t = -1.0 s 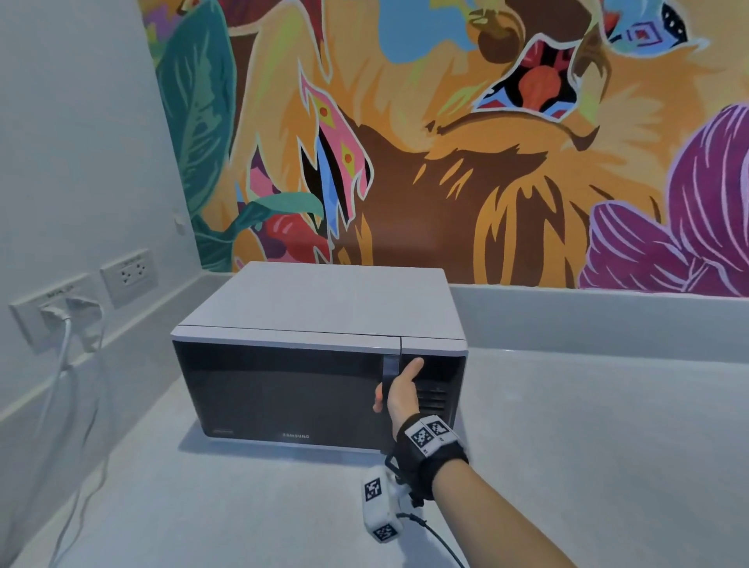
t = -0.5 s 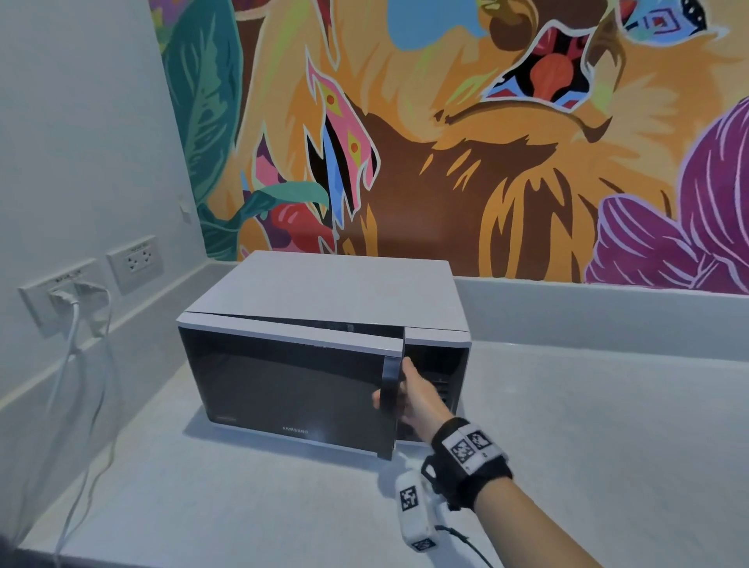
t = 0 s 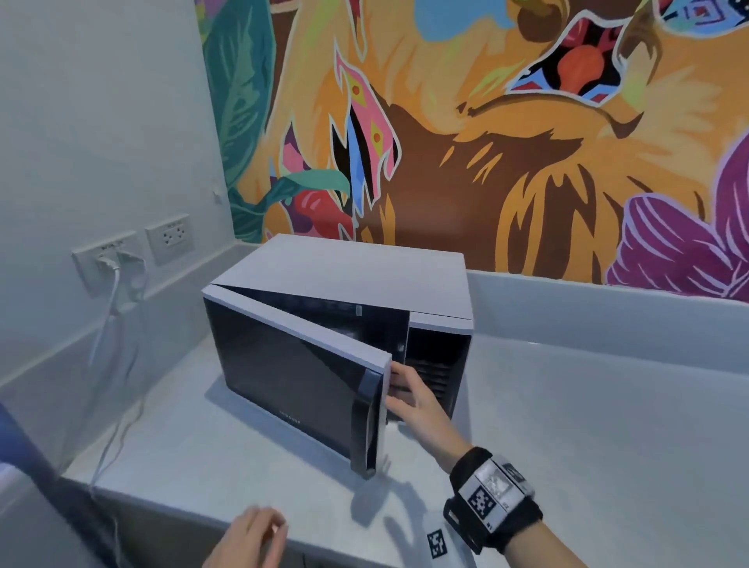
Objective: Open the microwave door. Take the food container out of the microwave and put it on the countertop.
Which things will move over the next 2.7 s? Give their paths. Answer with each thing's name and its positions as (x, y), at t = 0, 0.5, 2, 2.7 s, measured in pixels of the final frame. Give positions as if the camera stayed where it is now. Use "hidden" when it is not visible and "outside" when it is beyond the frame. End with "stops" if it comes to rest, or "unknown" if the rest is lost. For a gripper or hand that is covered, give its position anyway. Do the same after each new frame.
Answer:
black microwave door: hidden (201, 387) (183, 393) (183, 393)
lidded plastic food container: hidden (334, 339) (330, 332) (490, 462)

